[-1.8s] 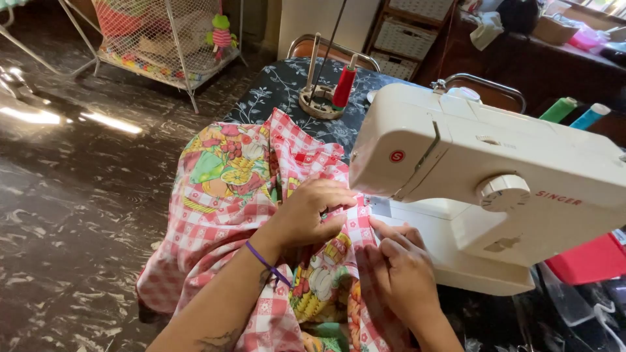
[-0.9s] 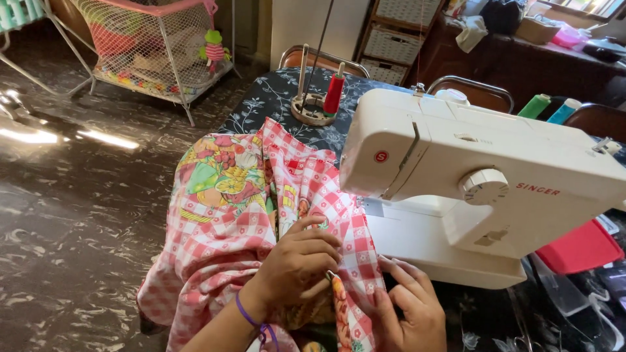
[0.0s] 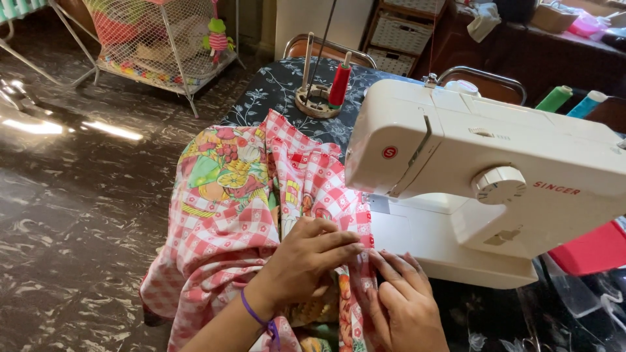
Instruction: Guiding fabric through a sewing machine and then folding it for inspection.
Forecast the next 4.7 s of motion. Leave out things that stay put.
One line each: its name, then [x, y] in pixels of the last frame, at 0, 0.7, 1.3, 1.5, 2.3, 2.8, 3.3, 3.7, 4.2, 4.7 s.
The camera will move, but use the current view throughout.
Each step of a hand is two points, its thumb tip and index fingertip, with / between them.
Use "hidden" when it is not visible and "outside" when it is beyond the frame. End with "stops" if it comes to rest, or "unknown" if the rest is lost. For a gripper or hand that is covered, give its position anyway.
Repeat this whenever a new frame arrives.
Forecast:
left hand: [330, 269]/[361, 246] [327, 269]/[359, 243] [330, 270]/[358, 238] [330, 267]/[357, 236] [351, 251]/[355, 225] [355, 247]/[355, 219] [355, 236]/[354, 211] [351, 227]/[353, 200] [339, 254]/[337, 226] [315, 269]/[308, 276]
right hand: [369, 287]/[373, 291] [366, 284]/[369, 285] [367, 276]/[372, 279] [365, 271]/[372, 278] [365, 262]/[375, 271] [365, 254]/[376, 263] [365, 244]/[382, 257] [364, 242]/[385, 257] [364, 278]/[373, 284] [398, 321]/[396, 341]

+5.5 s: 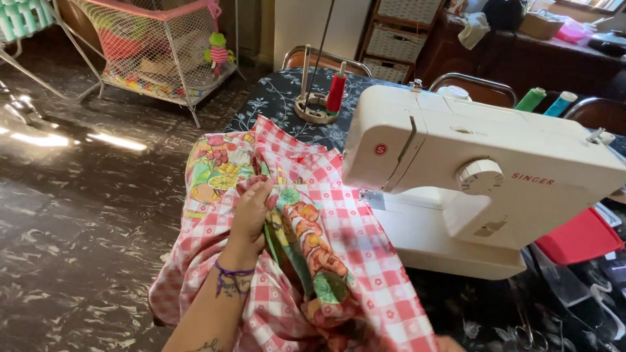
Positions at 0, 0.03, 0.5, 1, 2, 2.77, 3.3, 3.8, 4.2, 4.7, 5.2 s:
red gingham fabric with fruit print: [284, 240] [282, 240] [293, 244] [285, 234] [279, 203] [270, 210] [268, 211] stops
left hand: [271, 177]/[273, 189] [272, 177]/[274, 189] [278, 182]/[274, 194] [279, 182]/[272, 183] [357, 231]/[357, 231] [356, 230]/[351, 230] [348, 223]/[343, 224] [346, 220]/[342, 221] [347, 217]/[346, 221] [344, 216]/[348, 217] [339, 212]/[351, 208]

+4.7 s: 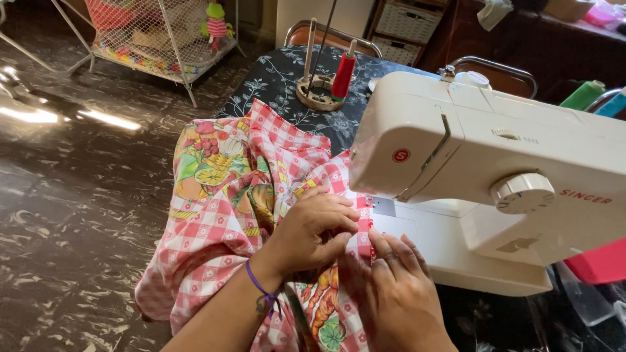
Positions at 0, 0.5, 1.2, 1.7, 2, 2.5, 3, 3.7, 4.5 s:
left hand: [350, 233]/[355, 234] [344, 227]/[358, 222] [346, 227]/[352, 227] [353, 235]/[356, 235] [354, 233]/[352, 232] [346, 229]/[349, 224] [349, 234]/[352, 212] [343, 250]/[360, 252] [355, 247]/[350, 249]
right hand: [365, 272]/[367, 254] [370, 262]/[376, 264] [371, 262]/[379, 265] [373, 262]/[380, 268] [374, 261]/[381, 270] [374, 261]/[382, 268] [376, 261]/[383, 269] [381, 264]/[386, 275] [377, 281]/[393, 301]

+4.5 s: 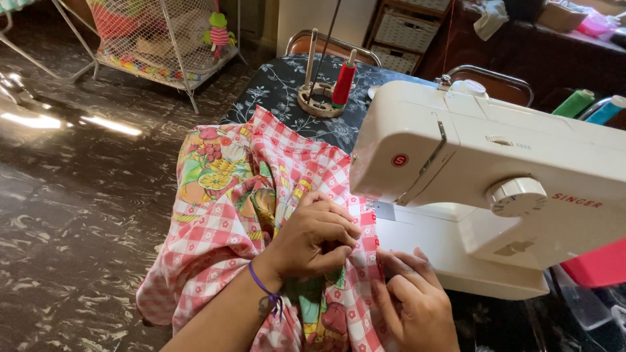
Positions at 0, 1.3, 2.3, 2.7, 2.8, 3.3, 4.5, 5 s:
red gingham fabric with fruit print: [262, 230] [261, 229] [263, 228] [260, 230] [259, 230] [259, 232] [272, 244] [282, 256]
left hand: [354, 249]/[349, 251] [354, 235]/[348, 237] [365, 263]/[360, 245] [360, 249]/[346, 243] [359, 247]/[345, 242] [359, 247]/[349, 239] [335, 283]/[335, 286] [295, 220]/[285, 232]
right hand: [376, 282]/[391, 302] [367, 274]/[373, 277] [372, 267]/[381, 271] [370, 264]/[378, 262] [371, 264]/[381, 269] [376, 269]/[384, 279] [399, 317]/[386, 311] [392, 327]/[389, 346]

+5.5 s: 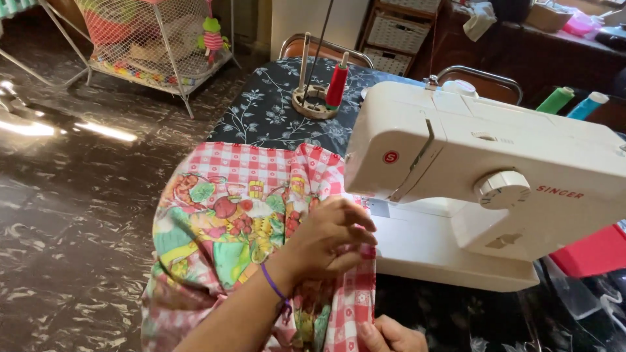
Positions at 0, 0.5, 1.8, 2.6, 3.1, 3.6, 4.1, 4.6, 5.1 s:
red gingham fabric with fruit print: [262, 242] [274, 231] [275, 234] [276, 235] [275, 235] [273, 237] [267, 236] [265, 233] [259, 232]
left hand: [366, 257]/[373, 247] [369, 260]/[375, 253] [370, 255]/[372, 248] [362, 241]/[357, 246] [362, 241]/[357, 245] [362, 239]/[355, 241] [346, 234]/[359, 230] [342, 226]/[360, 214] [342, 215]/[357, 206]
right hand: [363, 325]/[368, 347] [394, 274]/[393, 269] [378, 267]/[375, 254] [378, 267]/[371, 257] [371, 264]/[369, 255] [372, 263]/[369, 247] [370, 261]/[370, 238] [370, 256]/[370, 232] [373, 256]/[369, 226]

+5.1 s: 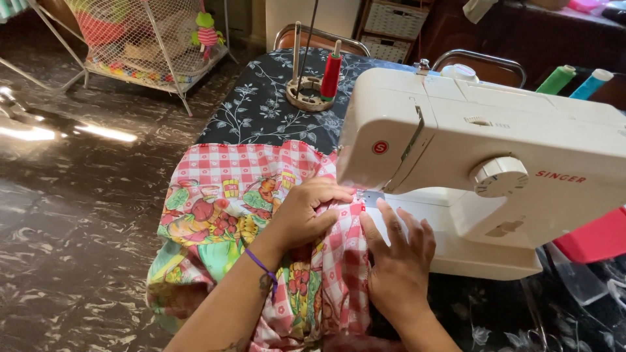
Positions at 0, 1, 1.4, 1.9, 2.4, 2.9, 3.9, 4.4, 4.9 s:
red gingham fabric with fruit print: [252, 230] [263, 238] [263, 240] [266, 241] [265, 242] [266, 238] [275, 215] [272, 216] [269, 220]
left hand: [336, 209]/[351, 200] [345, 217]/[354, 198] [344, 218]/[353, 198] [343, 215]/[352, 197] [343, 215]/[351, 196] [341, 221]/[352, 208] [359, 238]/[359, 234] [358, 239]/[357, 233] [355, 234]/[353, 231]
right hand: [369, 250]/[364, 220] [390, 276]/[394, 263] [370, 291]/[365, 295] outside outside [369, 302]/[376, 303] [374, 260]/[381, 278] [367, 260]/[370, 258] [366, 263]/[368, 256]

